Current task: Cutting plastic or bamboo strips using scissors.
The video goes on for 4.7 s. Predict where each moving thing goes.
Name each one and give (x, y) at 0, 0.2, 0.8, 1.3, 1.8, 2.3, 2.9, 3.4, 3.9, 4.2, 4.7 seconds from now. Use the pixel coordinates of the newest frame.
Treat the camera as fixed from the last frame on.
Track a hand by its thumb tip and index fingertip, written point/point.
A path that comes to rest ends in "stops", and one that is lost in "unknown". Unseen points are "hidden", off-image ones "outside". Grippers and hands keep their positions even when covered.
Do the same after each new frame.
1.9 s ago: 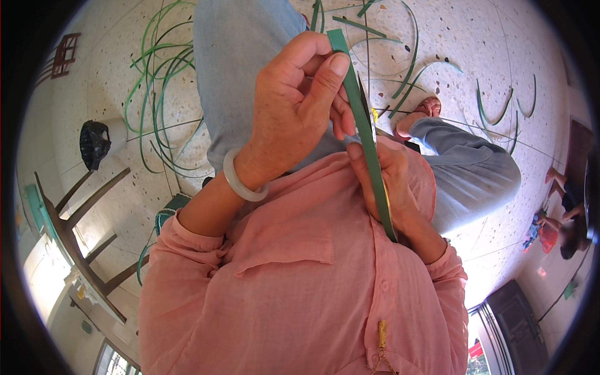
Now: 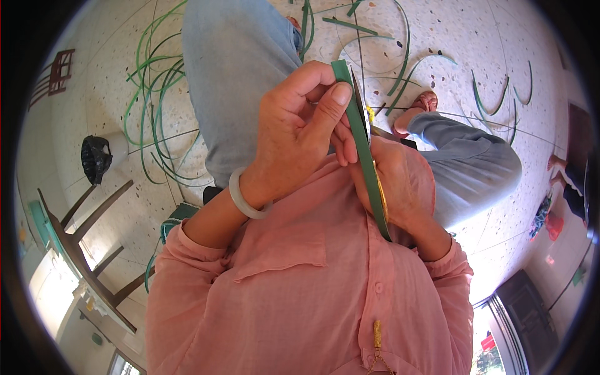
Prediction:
gold-handled scissors: (368, 139) (369, 139) (367, 142) (367, 144) (414, 132) (427, 181) (494, 195) (432, 152) (493, 166) (526, 179) (512, 160)
green plastic strip: (363, 150) (363, 150) (363, 154) (365, 159) (374, 139) (340, 123) (469, 205) (454, 155) (482, 153) (521, 149) (511, 107)
green plastic strip: hidden hidden hidden hidden hidden (464, 161) (464, 161) (455, 146) (503, 151) (533, 142) (502, 112)
left hand: (348, 90)/(346, 98) (350, 90)/(347, 99) (352, 95)/(351, 108) (354, 103)/(353, 115) (364, 65)/(366, 79) outside/(386, 10) (417, 48)/(412, 52) (360, 64)/(359, 68) (430, 67)/(428, 71) (507, 105)/(502, 101) (532, 96)/(525, 95)
right hand: (352, 156)/(357, 161) (353, 158)/(356, 161) (354, 156)/(357, 160) (348, 156)/(351, 162) (387, 144)/(377, 161) (417, 208)/(403, 205) (490, 187)/(485, 187) (428, 152)/(426, 156) (486, 157)/(482, 154) (511, 173)/(508, 169) (492, 159)/(489, 154)

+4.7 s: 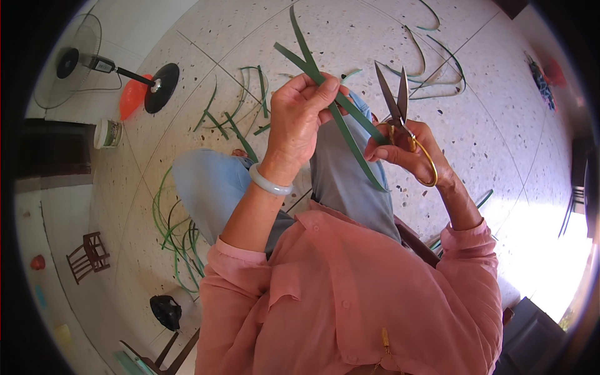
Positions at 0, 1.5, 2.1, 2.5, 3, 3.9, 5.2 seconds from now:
gold-handled scissors: (399, 126) (400, 105) (376, 145) (328, 171) (326, 204) (314, 295) (319, 286)
green plastic strip: (334, 110) (314, 142) (295, 208) (320, 256) stops
green plastic strip: (352, 109) (330, 85) (285, 128) (273, 167) (236, 185) (176, 226) (172, 224)
left hand: (332, 79)/(336, 82) (285, 103)/(292, 116) (262, 189)/(271, 204) (245, 216)/(269, 211) (188, 201)/(203, 198) (211, 301)/(225, 287) (220, 305)/(231, 295)
right hand: (376, 151)/(378, 146) (374, 131)/(371, 132) (338, 181)/(336, 180) (308, 212)/(301, 210) (316, 245)/(318, 244) (310, 327)/(332, 295) (313, 317)/(340, 293)

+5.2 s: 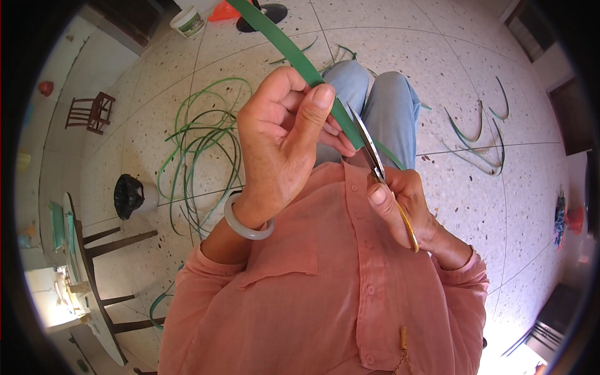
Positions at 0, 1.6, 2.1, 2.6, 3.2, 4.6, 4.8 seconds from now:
green plastic strip: (289, 49) (298, 53) (299, 51) (309, 56) (313, 55) (299, 58) (296, 57)
left hand: (330, 85)/(326, 101) (335, 100)/(332, 124) (318, 81)/(322, 71) (329, 92)/(325, 86) (331, 86)/(326, 82) (319, 82)/(320, 80) (316, 83)/(317, 77)
right hand: (363, 193)/(377, 207) (355, 199)/(376, 204) (355, 191)/(374, 198) (353, 200)/(373, 198) (358, 202)/(379, 196) (357, 186)/(369, 197) (360, 187)/(371, 204)

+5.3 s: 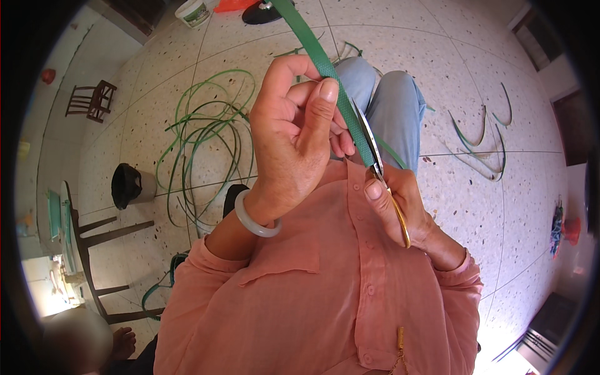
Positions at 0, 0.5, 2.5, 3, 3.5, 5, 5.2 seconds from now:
green plastic strip: (315, 52) (315, 52) (327, 54) (328, 56) (338, 65) (340, 63) (343, 63)
left hand: (334, 82)/(330, 76) (336, 80)/(332, 75) (345, 89)/(343, 82) (342, 88)/(336, 81) (356, 104)/(354, 98) (360, 113)/(355, 106) (362, 113)/(357, 106)
right hand: (361, 187)/(372, 199) (358, 188)/(372, 196) (360, 180)/(373, 193) (346, 184)/(372, 192) (357, 175)/(365, 179) (361, 182)/(360, 183) (360, 182)/(361, 182)

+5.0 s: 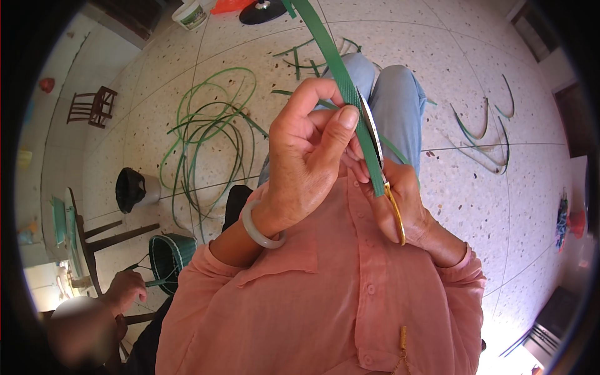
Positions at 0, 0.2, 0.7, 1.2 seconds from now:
green plastic strip: (333, 59) (336, 59) (336, 68) (332, 75)
left hand: (355, 109)/(350, 103) (358, 109)/(352, 102) (331, 61)/(333, 66) (341, 90)/(340, 89)

